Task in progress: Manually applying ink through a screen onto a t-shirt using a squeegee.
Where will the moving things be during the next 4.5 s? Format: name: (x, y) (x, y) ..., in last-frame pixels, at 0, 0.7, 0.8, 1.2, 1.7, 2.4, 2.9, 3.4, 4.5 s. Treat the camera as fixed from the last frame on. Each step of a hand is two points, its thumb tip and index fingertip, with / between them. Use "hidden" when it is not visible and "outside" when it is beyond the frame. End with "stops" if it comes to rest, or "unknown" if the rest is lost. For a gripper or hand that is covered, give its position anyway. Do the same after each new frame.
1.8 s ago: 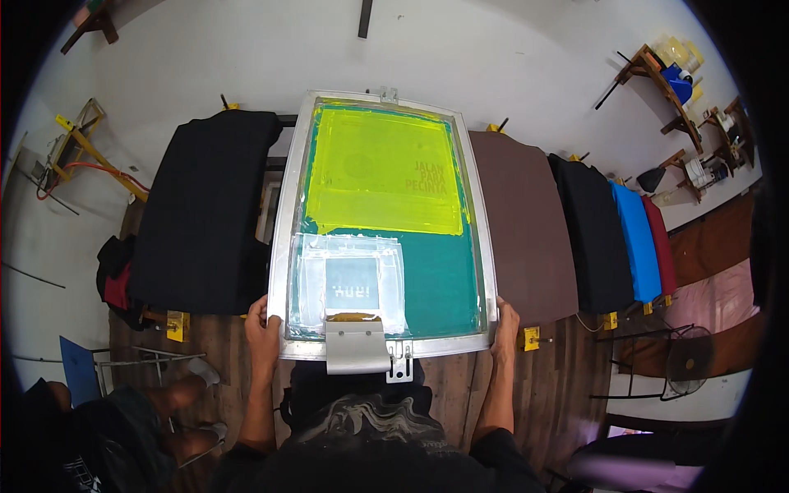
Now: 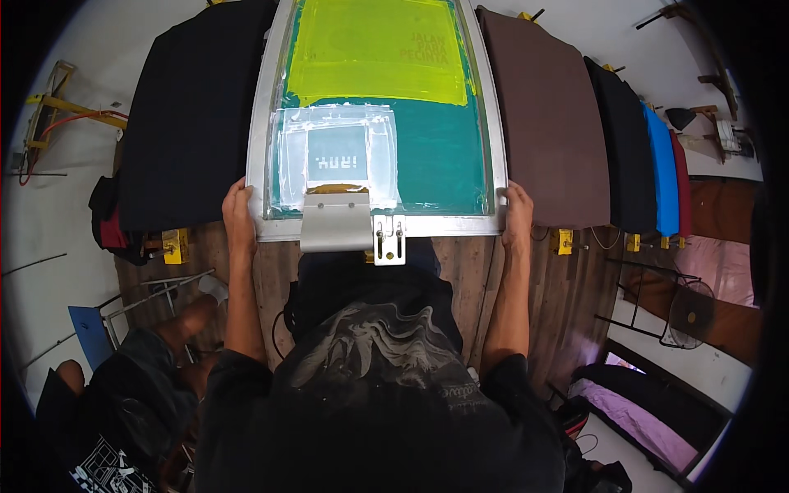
left hand: (247, 188)/(252, 175) (254, 187)/(255, 174) (254, 188)/(253, 174) (257, 186)/(253, 173) (243, 193)/(246, 178) (246, 196)/(250, 183) (266, 202)/(266, 183) (273, 207)/(269, 184) (315, 213)/(328, 201)
right hand: (507, 187)/(502, 178) (500, 192)/(497, 181) (498, 193)/(495, 181) (494, 195)/(490, 180) (484, 197)/(499, 179) (477, 204)/(482, 190) (500, 209)/(498, 200) (515, 211)/(511, 201) (349, 219)/(345, 203)

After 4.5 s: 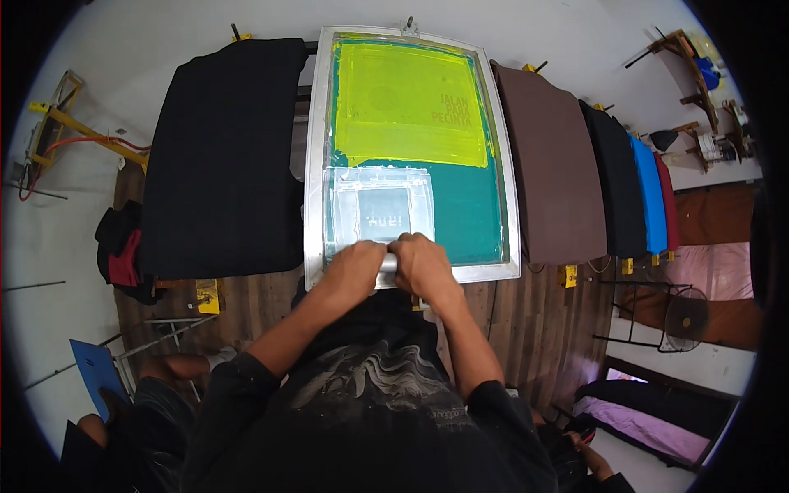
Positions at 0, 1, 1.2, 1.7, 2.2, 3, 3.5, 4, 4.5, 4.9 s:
metal-handled squeegee: (386, 265) (384, 211) (399, 188) (406, 240) (389, 248) (379, 267) (382, 241) (386, 216) (391, 271) (384, 227)
left hand: (366, 266)/(378, 254) (366, 218)/(374, 212) (379, 194)/(388, 187) (380, 249)/(389, 241) (367, 263)/(382, 237) (355, 274)/(374, 250) (361, 250)/(375, 227) (364, 219)/(380, 200) (364, 279)/(382, 256) (361, 233)/(375, 218)
right hand: (398, 270)/(394, 256) (403, 216)/(397, 207) (416, 197)/(409, 187) (421, 249)/(411, 236) (407, 272)/(397, 239) (396, 279)/(388, 252) (406, 255)/(392, 227) (407, 224)/(396, 204) (410, 283)/(397, 257) (402, 240)/(391, 217)

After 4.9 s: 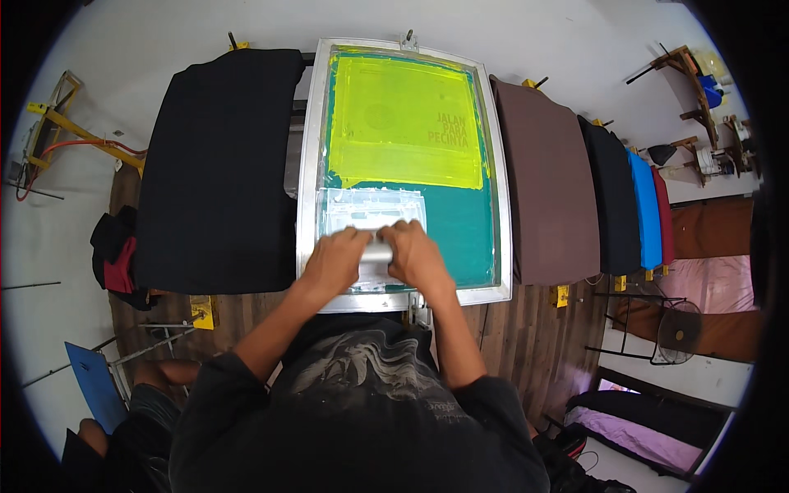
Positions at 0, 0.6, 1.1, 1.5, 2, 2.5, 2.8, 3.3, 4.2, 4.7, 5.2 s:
metal-handled squeegee: (376, 249) (396, 225) (389, 282) (375, 242) (375, 257) (382, 282) (378, 254) (376, 294) (378, 289) (376, 285) (375, 246)
left hand: (353, 255)/(367, 241) (371, 230)/(384, 221) (363, 286)/(377, 272) (351, 245)/(364, 230) (354, 260)/(367, 249) (354, 288)/(372, 268) (353, 259)/(370, 243) (350, 305)/(370, 280) (354, 298)/(374, 275) (349, 297)/(370, 270) (352, 251)/(372, 234)
right hand: (394, 262)/(384, 239) (416, 233)/(400, 217) (409, 290)/(392, 268) (395, 249)/(381, 230) (396, 264)/(384, 247) (399, 297)/(390, 270) (399, 262)/(386, 243) (396, 305)/(383, 278) (398, 298)/(386, 276) (395, 296)/(385, 272) (396, 254)/(386, 235)

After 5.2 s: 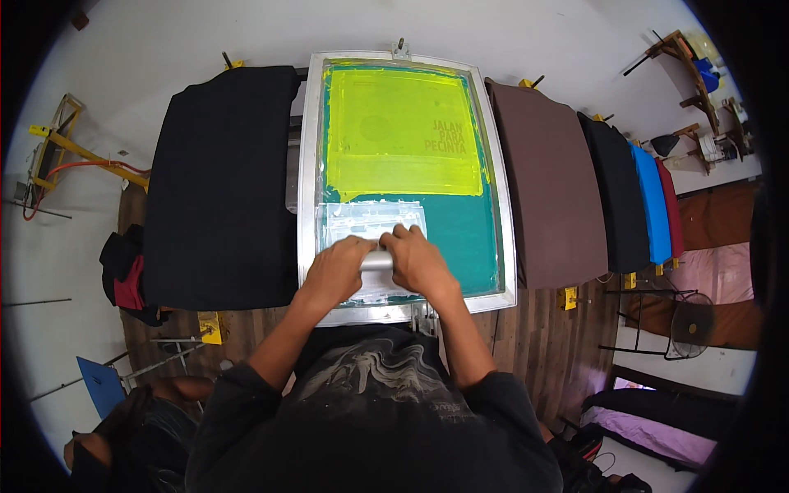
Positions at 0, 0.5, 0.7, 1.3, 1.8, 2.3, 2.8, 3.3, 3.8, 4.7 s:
metal-handled squeegee: (376, 259) (366, 269) (362, 257) (375, 253) (388, 301) (372, 272) (375, 271) (373, 293) (371, 259) (371, 254)
left hand: (354, 265)/(373, 247) (348, 279)/(365, 259) (345, 264)/(362, 245) (357, 257)/(375, 240) (362, 313)/(381, 286) (349, 280)/(366, 260) (356, 283)/(368, 257) (352, 304)/(368, 282) (354, 264)/(369, 246) (353, 257)/(371, 242)
right hand: (398, 266)/(387, 247) (386, 277)/(375, 257) (384, 261)/(374, 244) (396, 259)/(387, 241) (409, 311)/(395, 284) (395, 288)/(381, 254) (397, 280)/(381, 256) (391, 303)/(386, 284) (391, 265)/(382, 248) (390, 260)/(381, 244)

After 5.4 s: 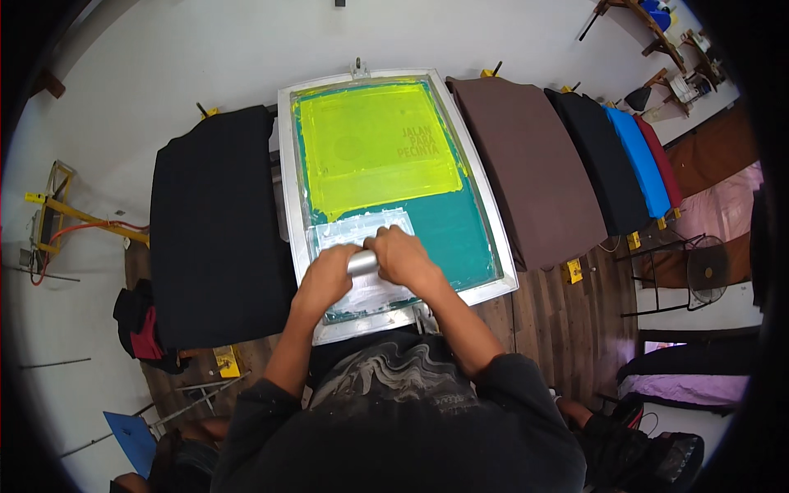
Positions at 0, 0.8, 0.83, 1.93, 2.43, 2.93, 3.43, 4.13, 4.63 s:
metal-handled squeegee: (361, 261) (361, 268) (361, 271) (377, 315) (374, 291) (365, 263) (375, 309) (373, 311) (366, 276)
left hand: (345, 273)/(359, 256) (344, 279)/(360, 259) (343, 279)/(361, 260) (357, 327)/(370, 303) (352, 307)/(363, 282) (344, 278)/(355, 256) (355, 325)/(368, 295) (352, 324)/(366, 297) (347, 283)/(361, 265)
right hand: (381, 261)/(371, 253) (383, 272)/(370, 256) (383, 274)/(369, 257) (400, 319)/(384, 297) (394, 299)/(381, 277) (387, 265)/(373, 249) (398, 310)/(383, 293) (393, 318)/(382, 295) (389, 279)/(375, 261)

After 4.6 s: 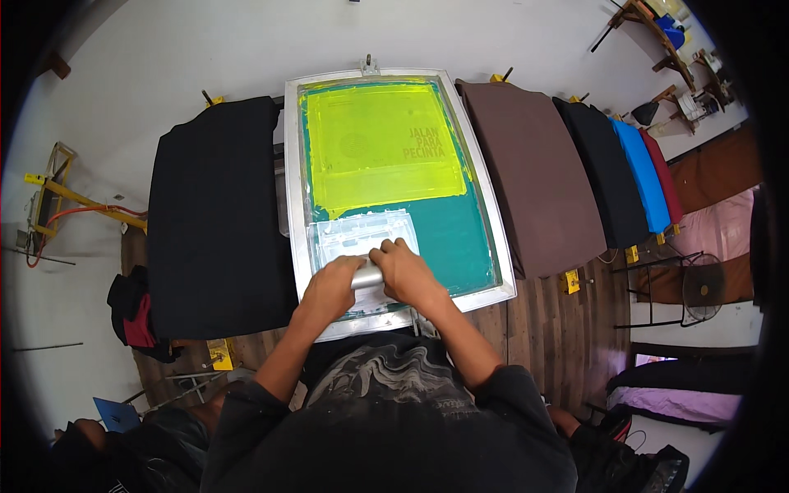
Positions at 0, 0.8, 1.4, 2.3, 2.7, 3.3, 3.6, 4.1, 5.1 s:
metal-handled squeegee: (366, 275) (359, 251) (374, 314) (382, 308) (367, 243) (381, 309) (373, 251) (366, 260) (373, 242)
left hand: (347, 281)/(362, 263) (342, 261)/(355, 250) (353, 319)/(370, 302) (360, 314)/(374, 298) (347, 254)/(358, 245) (360, 314)/(374, 300) (356, 262)/(369, 252) (349, 266)/(366, 245) (355, 252)/(369, 239)
right hand: (389, 280)/(376, 261) (379, 254)/(373, 244) (390, 315)/(384, 299) (396, 312)/(388, 298) (386, 248)/(377, 238) (397, 314)/(386, 295) (394, 257)/(386, 249) (384, 260)/(374, 243) (394, 248)/(383, 235)

